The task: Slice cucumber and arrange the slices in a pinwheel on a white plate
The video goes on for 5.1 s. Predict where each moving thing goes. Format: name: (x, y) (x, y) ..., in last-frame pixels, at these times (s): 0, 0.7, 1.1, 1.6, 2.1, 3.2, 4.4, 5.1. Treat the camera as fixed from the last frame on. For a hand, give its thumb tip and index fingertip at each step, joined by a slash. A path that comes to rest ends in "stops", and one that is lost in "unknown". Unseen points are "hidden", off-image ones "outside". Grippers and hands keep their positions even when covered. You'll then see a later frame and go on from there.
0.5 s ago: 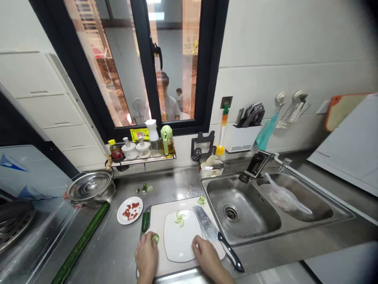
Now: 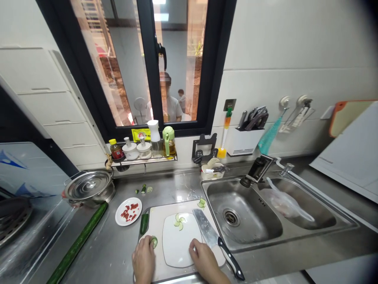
thin cucumber slice: (154, 241) (153, 241) (152, 241) (177, 244) (181, 248) (181, 251) (189, 234) (189, 232)
left hand: (150, 241)/(152, 241) (149, 240)/(152, 238) (148, 237)/(150, 233) (179, 241)/(177, 237) (180, 237)/(181, 247) (183, 246)/(180, 236) (188, 236)/(188, 231) (189, 231)/(188, 229)
right hand: (193, 246)/(191, 250) (194, 247)/(191, 250) (192, 244)/(189, 246) (177, 244)/(179, 248) (184, 244)/(183, 247) (184, 250)/(185, 255) (194, 237)/(195, 240) (194, 238)/(193, 237)

